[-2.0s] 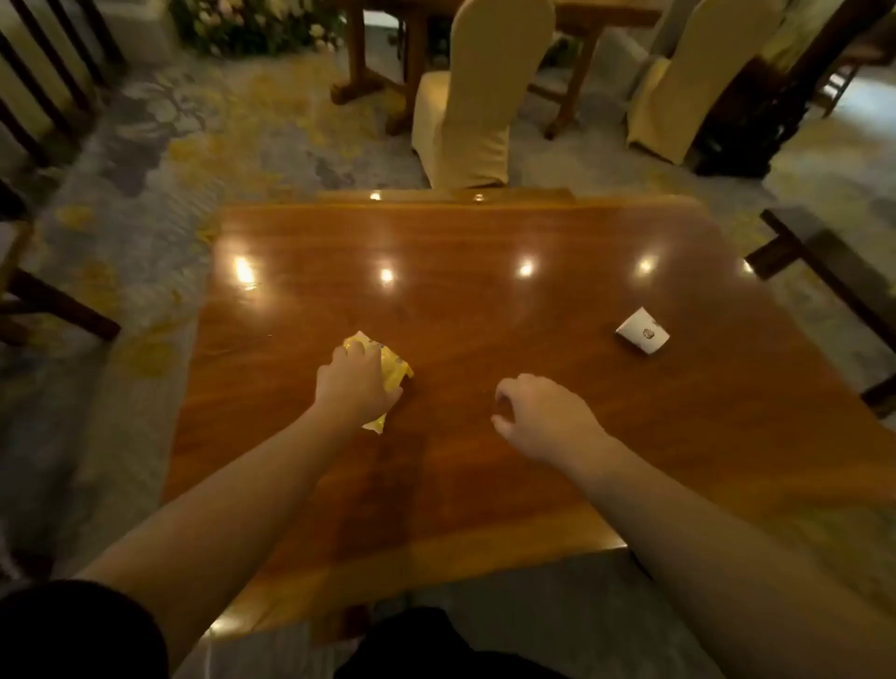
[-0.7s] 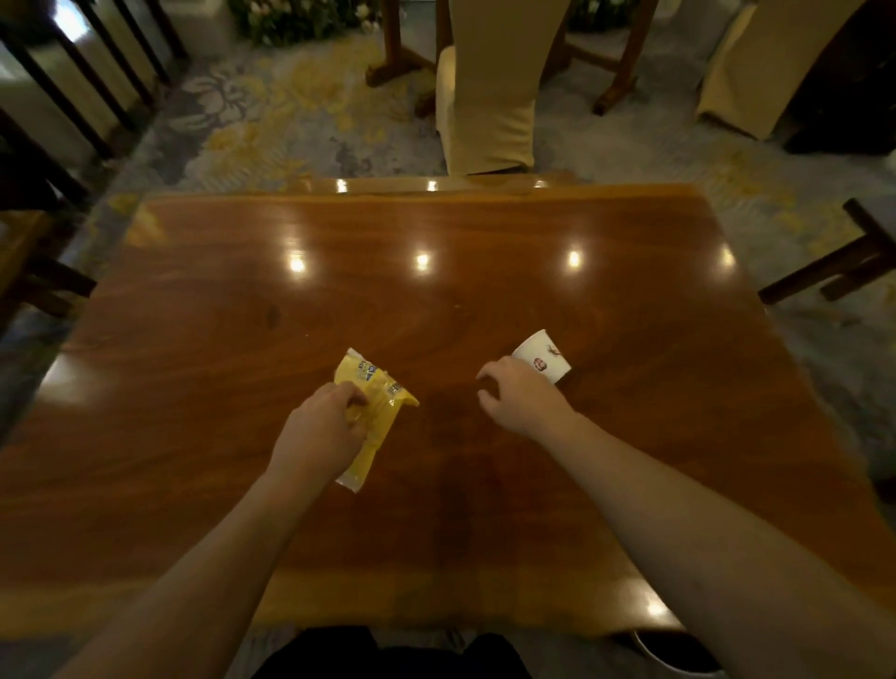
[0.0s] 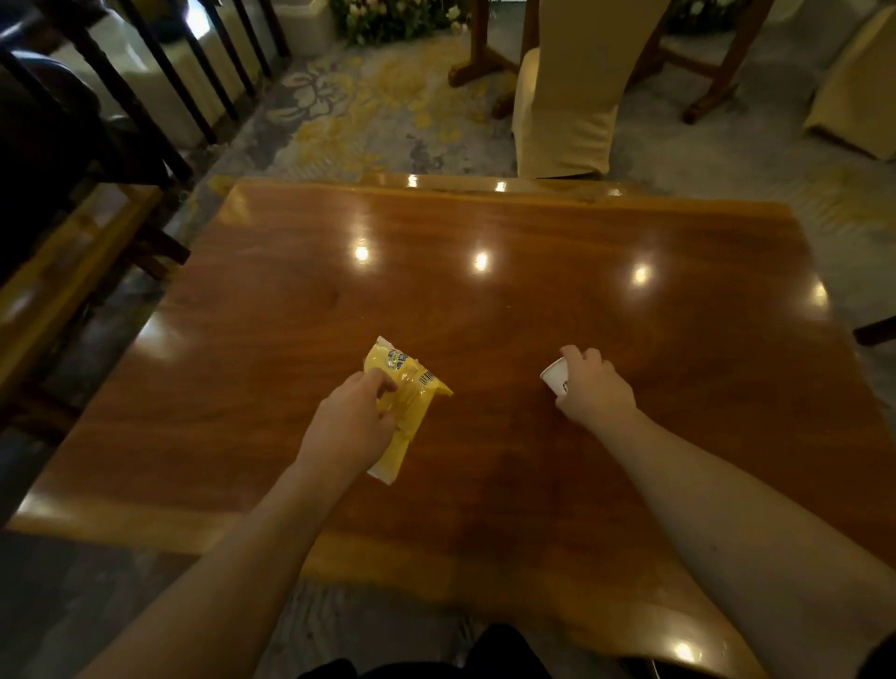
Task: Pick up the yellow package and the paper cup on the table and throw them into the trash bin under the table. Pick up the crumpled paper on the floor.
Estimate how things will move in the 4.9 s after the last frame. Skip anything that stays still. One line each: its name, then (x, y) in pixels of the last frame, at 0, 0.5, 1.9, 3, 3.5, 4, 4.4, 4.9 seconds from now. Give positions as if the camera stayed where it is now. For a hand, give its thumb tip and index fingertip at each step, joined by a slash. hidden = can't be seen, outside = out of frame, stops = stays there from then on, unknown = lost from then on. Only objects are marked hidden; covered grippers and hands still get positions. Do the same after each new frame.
yellow snack package: (403, 405) (330, 565) outside outside hidden hidden hidden hidden
white paper cup with red logo: (557, 377) (499, 544) outside outside hidden hidden hidden hidden
left hand: (386, 408)/(393, 379) (325, 571)/(328, 522) outside outside outside outside outside outside
right hand: (562, 402)/(568, 350) (487, 604)/(492, 519) outside outside outside outside outside outside

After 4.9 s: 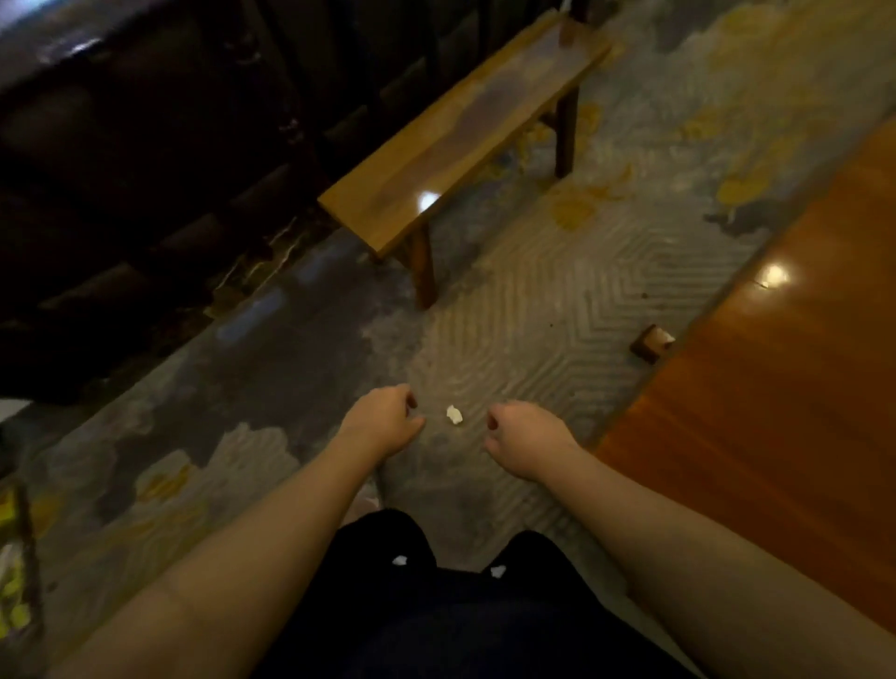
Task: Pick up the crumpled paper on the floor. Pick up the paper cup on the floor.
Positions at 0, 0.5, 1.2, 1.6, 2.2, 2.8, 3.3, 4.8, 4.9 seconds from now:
crumpled white paper: (454, 414) (454, 414) (452, 423) (445, 377) (463, 176) outside outside outside outside
left hand: (425, 416)/(415, 408) (450, 373)/(446, 367) (445, 416)/(452, 415) (441, 374)/(445, 367) (459, 170)/(457, 168) outside outside outside outside
right hand: (484, 434)/(493, 431) (494, 383)/(499, 391) (479, 445)/(490, 432) (476, 411)/(485, 409) (512, 197)/(520, 206) (777, 49)/(775, 66) outside outside outside

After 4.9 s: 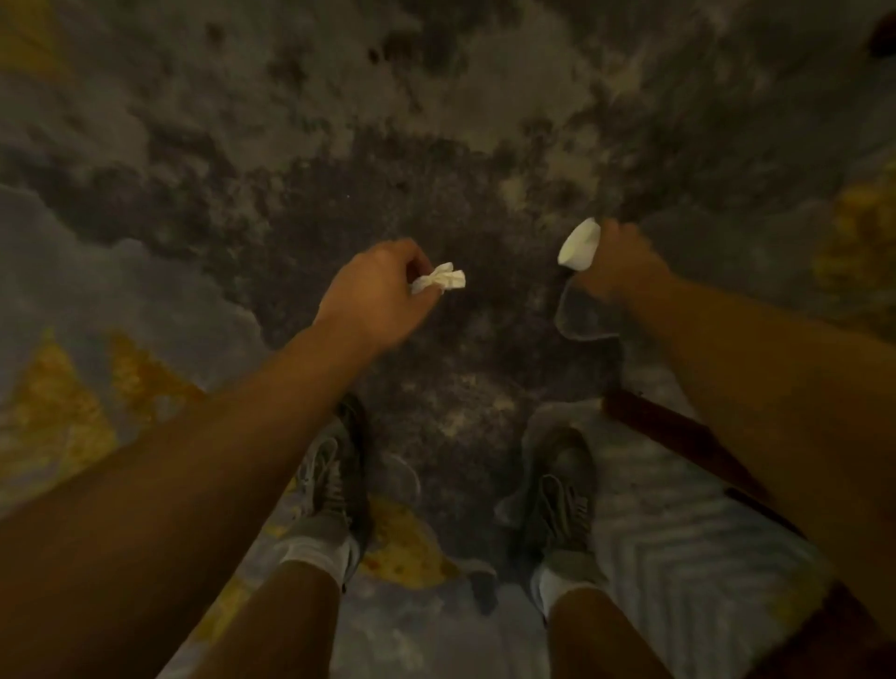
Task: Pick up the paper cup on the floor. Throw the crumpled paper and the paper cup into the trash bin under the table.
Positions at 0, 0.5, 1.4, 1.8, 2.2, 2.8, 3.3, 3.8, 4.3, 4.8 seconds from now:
crumpled white paper: (442, 279) (425, 248) hidden hidden hidden hidden hidden hidden hidden hidden
left hand: (439, 288)/(426, 278) (420, 258)/(405, 250) unknown
right hand: (571, 282)/(603, 227) (554, 297)/(603, 234) unknown

